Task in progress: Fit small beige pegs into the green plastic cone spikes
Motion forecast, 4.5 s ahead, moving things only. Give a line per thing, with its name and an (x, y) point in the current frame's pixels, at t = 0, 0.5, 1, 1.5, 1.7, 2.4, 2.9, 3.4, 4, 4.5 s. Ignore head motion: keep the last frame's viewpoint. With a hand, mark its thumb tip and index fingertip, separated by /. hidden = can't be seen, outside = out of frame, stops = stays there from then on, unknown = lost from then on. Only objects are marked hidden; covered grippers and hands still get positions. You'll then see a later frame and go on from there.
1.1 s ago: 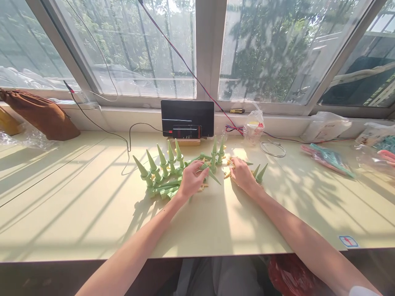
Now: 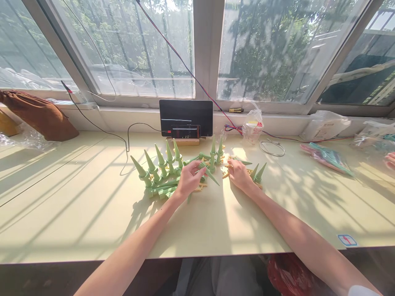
right hand: (231, 169)/(226, 166) (231, 170)/(227, 170) (230, 169)/(227, 170) (232, 168)/(227, 170) (232, 168)/(227, 170) (222, 170)/(217, 167) (220, 172)/(215, 168) (220, 171)/(216, 169) (220, 172)/(216, 173) (219, 173)/(215, 174)

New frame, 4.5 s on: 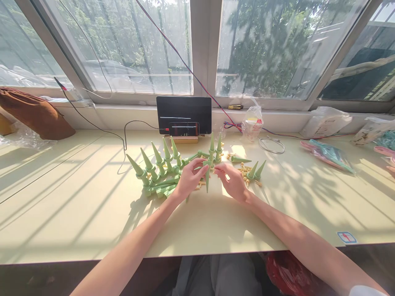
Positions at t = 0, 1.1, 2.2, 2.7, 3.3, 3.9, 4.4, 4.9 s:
right hand: (217, 171)/(214, 172) (218, 171)/(214, 171) (217, 172)/(214, 171) (218, 171)/(215, 170) (219, 171)/(217, 175) (219, 170)/(217, 175) (224, 164)/(221, 159) (229, 158)/(228, 159)

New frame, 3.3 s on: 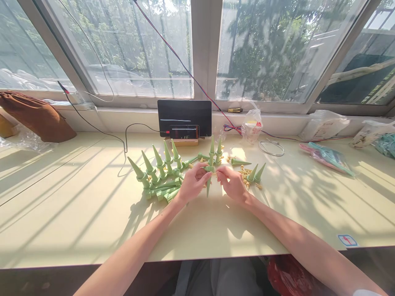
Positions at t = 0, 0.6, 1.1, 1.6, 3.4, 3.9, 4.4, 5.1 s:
right hand: (219, 173)/(217, 177) (219, 172)/(217, 178) (224, 166)/(222, 161) (229, 161)/(228, 161) (226, 168)/(221, 165) (228, 170)/(221, 166) (229, 170)/(222, 169) (223, 169)/(217, 168)

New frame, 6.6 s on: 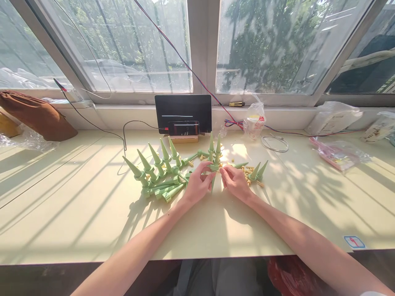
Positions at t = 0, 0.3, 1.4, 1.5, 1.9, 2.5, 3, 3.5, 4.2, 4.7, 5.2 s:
small beige peg: (220, 169) (220, 169) (220, 169) (220, 168) (218, 169) (218, 171) (220, 171) (216, 176) (216, 175) (217, 176) (220, 172)
right hand: (221, 169)/(223, 178) (220, 169)/(223, 179) (220, 167)/(225, 180) (219, 168)/(220, 176) (218, 173)/(216, 171) (219, 173)/(221, 182) (221, 170)/(222, 184) (216, 177)/(217, 170) (217, 176)/(219, 174) (218, 175)/(221, 178) (221, 172)/(228, 181)

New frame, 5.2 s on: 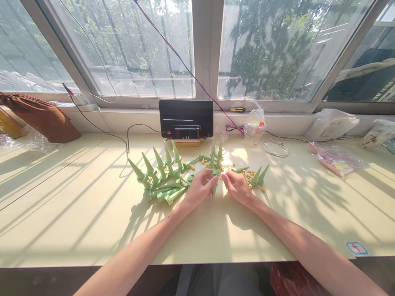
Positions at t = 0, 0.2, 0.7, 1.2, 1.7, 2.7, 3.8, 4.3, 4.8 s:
right hand: (223, 176)/(230, 185) (223, 174)/(228, 185) (224, 172)/(229, 181) (223, 173)/(224, 172) (223, 173)/(221, 174) (223, 175)/(223, 174) (220, 177)/(219, 174) (219, 177)/(218, 181) (220, 178)/(221, 184)

